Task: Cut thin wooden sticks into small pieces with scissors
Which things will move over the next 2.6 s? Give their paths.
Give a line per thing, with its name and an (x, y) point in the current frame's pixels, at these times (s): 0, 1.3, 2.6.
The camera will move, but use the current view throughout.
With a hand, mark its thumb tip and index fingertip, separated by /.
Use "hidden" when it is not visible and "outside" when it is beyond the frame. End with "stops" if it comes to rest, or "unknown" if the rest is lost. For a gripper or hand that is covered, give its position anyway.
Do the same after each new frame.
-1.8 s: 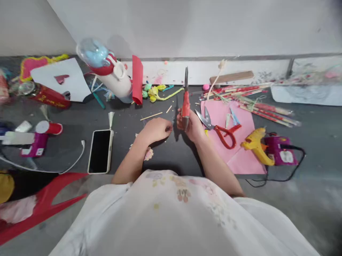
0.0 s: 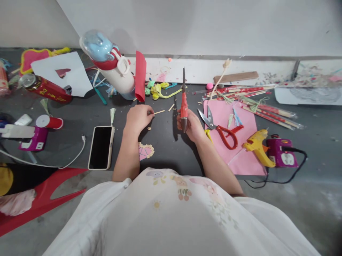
red-handled metal shears: (184, 105) (179, 107) (171, 109)
long thin wooden stick: (156, 113) (156, 112) (151, 98)
left hand: (154, 115)/(153, 114) (155, 113)/(153, 114) (153, 99)/(152, 97)
right hand: (182, 112)/(182, 115) (179, 116)/(179, 117) (175, 117)/(175, 121)

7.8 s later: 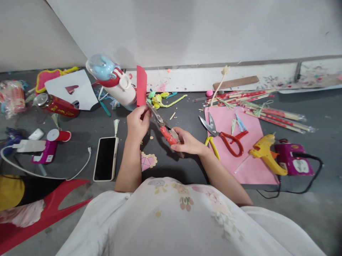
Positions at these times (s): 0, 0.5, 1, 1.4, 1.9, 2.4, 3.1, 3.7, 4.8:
red-handled metal shears: (163, 127) (167, 124) (170, 120) (174, 116) (174, 116) (174, 116) (163, 129) stops
long thin wooden stick: (148, 109) (148, 109) (154, 104) (160, 97) (158, 95) (157, 96) (146, 108) stops
left hand: (150, 111)/(152, 114) (150, 110)/(152, 113) (157, 112)/(155, 109) (182, 130)/(179, 127) (182, 131)/(180, 122) (179, 127)/(175, 119) (148, 111)/(149, 110) (148, 111)/(150, 111) (149, 112)/(151, 113)

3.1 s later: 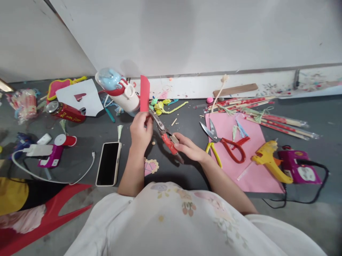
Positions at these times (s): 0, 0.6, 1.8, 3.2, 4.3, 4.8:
red-handled metal shears: (165, 135) (165, 136) (165, 135) hidden (176, 123) (176, 123)
long thin wooden stick: (149, 115) (149, 116) (149, 115) (155, 111) (160, 106) (160, 105)
left hand: (151, 118)/(152, 117) (151, 117)/(153, 118) (152, 118)/(154, 119) (160, 120)/(159, 118) (184, 134)/(184, 127) (185, 135)/(184, 128)

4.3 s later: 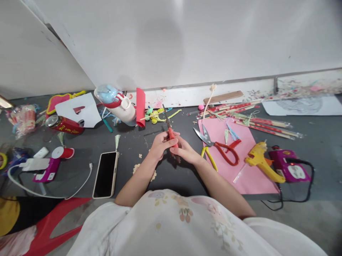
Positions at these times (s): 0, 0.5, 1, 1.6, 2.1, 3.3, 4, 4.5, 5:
red-handled metal shears: (170, 131) (170, 130) (170, 130) (159, 142) (159, 143) (162, 137) (171, 129) (171, 130) (166, 133)
long thin wooden stick: (154, 115) (154, 115) (155, 114) (145, 126) (144, 127) (146, 122) (152, 115) (151, 115) (150, 120)
left hand: (178, 140)/(178, 134) (178, 141)/(178, 135) (165, 134)/(161, 126) (146, 128)/(147, 127) (144, 129)/(147, 128) (148, 127)/(148, 124) (179, 141)/(178, 132) (180, 143)/(178, 133) (152, 126)/(151, 122)
right hand: (169, 148)/(167, 134) (169, 150)/(167, 136) (168, 149)/(171, 142) (164, 164)/(168, 151) (165, 165)/(166, 151) (165, 157)/(171, 149) (171, 147)/(169, 139) (171, 149)/(169, 139) (167, 151)/(172, 144)

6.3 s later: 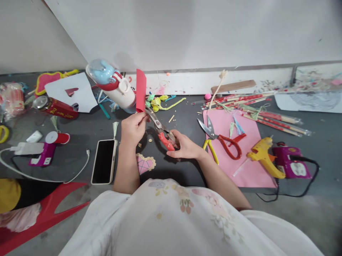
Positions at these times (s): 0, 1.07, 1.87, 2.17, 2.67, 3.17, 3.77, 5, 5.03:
red-handled metal shears: (161, 132) (169, 121) (173, 119) (174, 118) (160, 130) (160, 131) (160, 131) (177, 117) (177, 117)
long thin wooden stick: (146, 116) (150, 109) (156, 103) (158, 101) (146, 113) (144, 116) (144, 115) (162, 97) (162, 97)
left hand: (147, 117)/(150, 118) (159, 117)/(158, 118) (182, 135)/(181, 123) (179, 130)/(174, 118) (147, 116)/(147, 113) (142, 118)/(146, 115) (142, 118)/(146, 115) (192, 147)/(180, 119) (192, 147)/(180, 119)
right hand: (166, 154)/(171, 142) (169, 138)/(174, 133) (171, 139)/(174, 132) (171, 137)/(174, 131) (164, 152)/(169, 139) (165, 154)/(168, 139) (166, 154)/(170, 142) (176, 134)/(174, 130) (176, 135)/(174, 130)

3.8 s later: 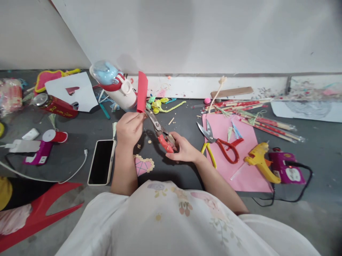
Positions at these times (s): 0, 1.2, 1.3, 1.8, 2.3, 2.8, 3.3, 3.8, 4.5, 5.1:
red-handled metal shears: (160, 133) (177, 120) (178, 120) (177, 119) (169, 125) (161, 131) (161, 132) (161, 132) (176, 119) (173, 121)
long thin wooden stick: (145, 117) (164, 100) (163, 99) (159, 99) (153, 108) (147, 115) (146, 116) (146, 116) (156, 99) (152, 101)
left hand: (143, 119)/(147, 117) (191, 150)/(180, 122) (191, 150)/(180, 122) (191, 150)/(181, 121) (158, 118)/(153, 110) (148, 116)/(149, 114) (146, 117)/(148, 117) (145, 118)/(149, 116) (185, 132)/(183, 127) (183, 138)/(182, 126)
right hand: (165, 156)/(170, 144) (176, 137)/(174, 132) stops

